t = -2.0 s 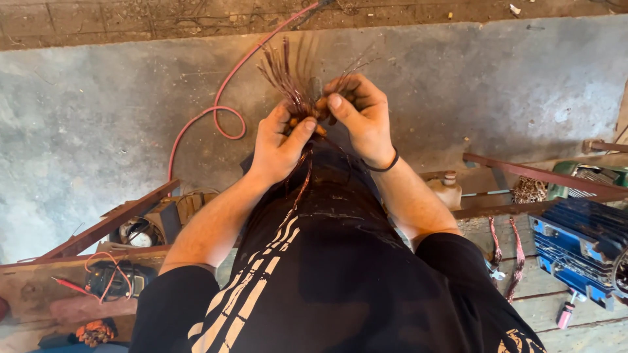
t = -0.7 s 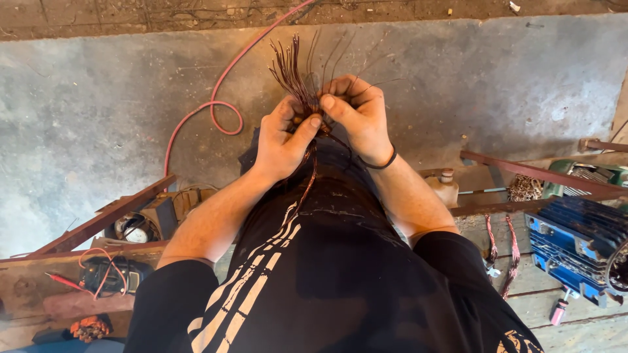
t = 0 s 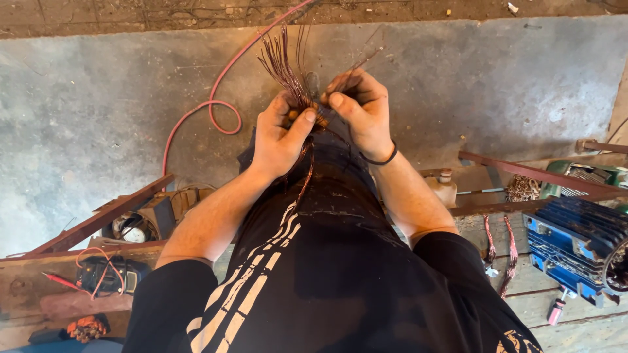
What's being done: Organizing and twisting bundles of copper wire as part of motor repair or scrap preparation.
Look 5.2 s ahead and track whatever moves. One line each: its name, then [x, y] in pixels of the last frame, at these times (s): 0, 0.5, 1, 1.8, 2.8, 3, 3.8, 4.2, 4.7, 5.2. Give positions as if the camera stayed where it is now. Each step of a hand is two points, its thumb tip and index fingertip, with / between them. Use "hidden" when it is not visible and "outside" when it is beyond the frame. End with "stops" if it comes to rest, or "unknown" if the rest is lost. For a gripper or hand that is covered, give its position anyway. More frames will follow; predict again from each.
branched copper wire bundle: [311, 111] [311, 114] [311, 112] [314, 114] [311, 114] [310, 113] [303, 117] [312, 116] [309, 92] [296, 86]
left hand: [312, 113]/[309, 108] [317, 120]/[312, 119] [317, 117]/[316, 116] [320, 122]/[313, 124] [315, 119]/[311, 120] [313, 117]/[313, 107] [312, 118]/[305, 111] [318, 104]/[333, 112] [331, 83]/[341, 86] [301, 106]/[321, 101]
right hand: [333, 97]/[334, 92] [320, 103]/[316, 91] [342, 91]/[337, 95] [325, 100]/[324, 98] [324, 96]/[326, 98] [325, 94]/[327, 94] [327, 99]/[329, 92] [375, 57]/[360, 60] [356, 71]/[344, 70] [321, 110]/[321, 124]

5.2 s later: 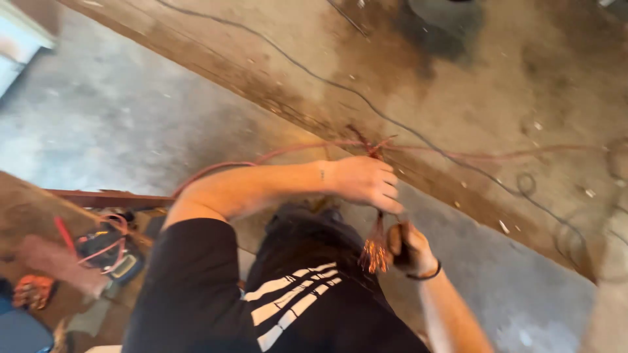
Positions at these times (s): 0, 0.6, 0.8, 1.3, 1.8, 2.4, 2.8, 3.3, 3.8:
branched copper wire bundle: [379, 191] [352, 179] [347, 198] [325, 185] [300, 164] [324, 172] [347, 180] [344, 183] [370, 210]
left hand: [381, 204]/[397, 208] [350, 187]/[369, 182] [348, 199]/[369, 204] [350, 192]/[369, 193] [278, 146]/[284, 145] [301, 149]/[309, 150] [350, 173]/[351, 171] [363, 169]/[366, 181] [376, 222]/[371, 223]
right hand: [383, 215]/[375, 225] [388, 202]/[384, 198] [385, 216]/[373, 214] [365, 238]/[345, 234] [371, 230]/[357, 230] [385, 233]/[373, 235] [363, 218]/[355, 226] [357, 232]/[350, 238] [383, 210]/[380, 198]

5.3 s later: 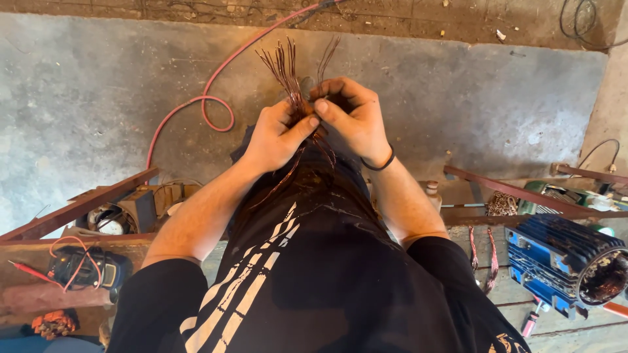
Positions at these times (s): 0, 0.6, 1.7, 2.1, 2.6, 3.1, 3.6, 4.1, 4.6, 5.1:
right hand: [321, 103]/[319, 98] [322, 97]/[328, 101] [325, 96]/[325, 101] [313, 100]/[312, 96] [317, 97]/[316, 99] [316, 100]/[318, 99] [320, 98]/[320, 91] [317, 97]/[316, 96] [309, 95]/[306, 93] [326, 86]/[323, 84]

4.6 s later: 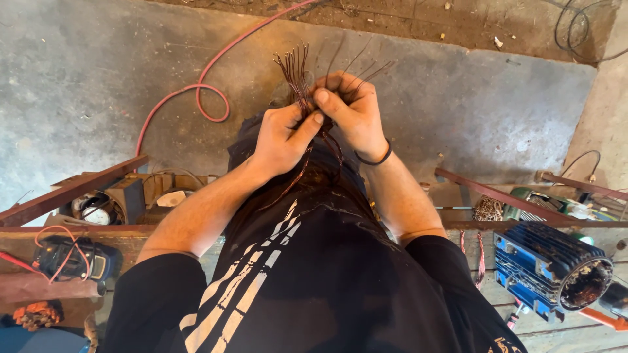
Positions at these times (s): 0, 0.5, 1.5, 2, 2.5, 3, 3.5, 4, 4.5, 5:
left hand: [320, 115]/[321, 108] [322, 115]/[323, 116] [315, 109]/[321, 119] [321, 104]/[322, 107] [322, 102]/[324, 107] [321, 95]/[323, 101] [331, 124]/[332, 112] [312, 132]/[317, 122] [323, 131]/[336, 127] [330, 127]/[338, 121]
right hand: [320, 93]/[317, 91] [340, 86]/[336, 83] [343, 91]/[335, 98] [555, 276]/[581, 266] [469, 256]/[484, 265] [355, 126]/[332, 126] [355, 125]/[348, 122] [334, 147]/[329, 141] [350, 148]/[339, 144] [351, 152]/[339, 152]

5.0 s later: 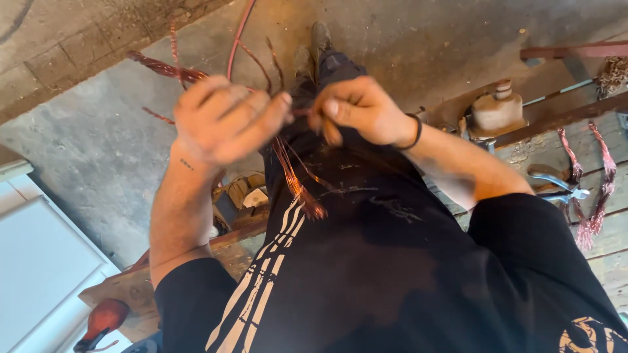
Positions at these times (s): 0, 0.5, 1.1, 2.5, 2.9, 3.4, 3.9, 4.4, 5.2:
branched copper wire bundle: [265, 110] [255, 117] [256, 110] [298, 122] [309, 106] [307, 102] [309, 105] [313, 107] [314, 109]
left hand: [288, 110]/[288, 103] [285, 110]/[281, 102] [286, 107]/[276, 92] [267, 111]/[292, 103] [318, 107]/[330, 95] [308, 102]/[313, 95] [311, 102]/[314, 95] [309, 98]/[314, 95] [312, 103]/[315, 107]
right hand: [326, 125]/[321, 126] [336, 121]/[329, 125] [346, 114]/[346, 101] [359, 102]/[362, 113] [328, 81]/[319, 55] [304, 85]/[323, 79] [310, 80]/[311, 69] [319, 71]/[317, 51] [300, 75]/[300, 75]

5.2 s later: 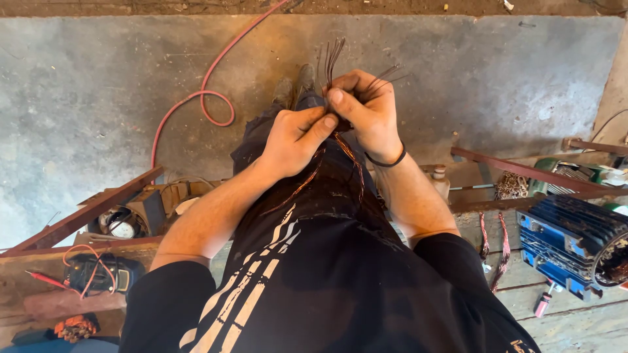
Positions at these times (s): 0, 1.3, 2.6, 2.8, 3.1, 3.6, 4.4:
left hand: [334, 119]/[330, 125] [327, 111]/[337, 114] [327, 115]/[329, 113] [327, 116]/[330, 112] [328, 115]/[332, 114] [326, 113]/[329, 114] [327, 106]/[323, 110]
right hand: [334, 93]/[331, 93] [355, 92]/[354, 73] [337, 87]/[335, 76] [340, 84]/[342, 82] [344, 81]/[343, 85] [342, 78]/[337, 78] [333, 88]/[338, 84]

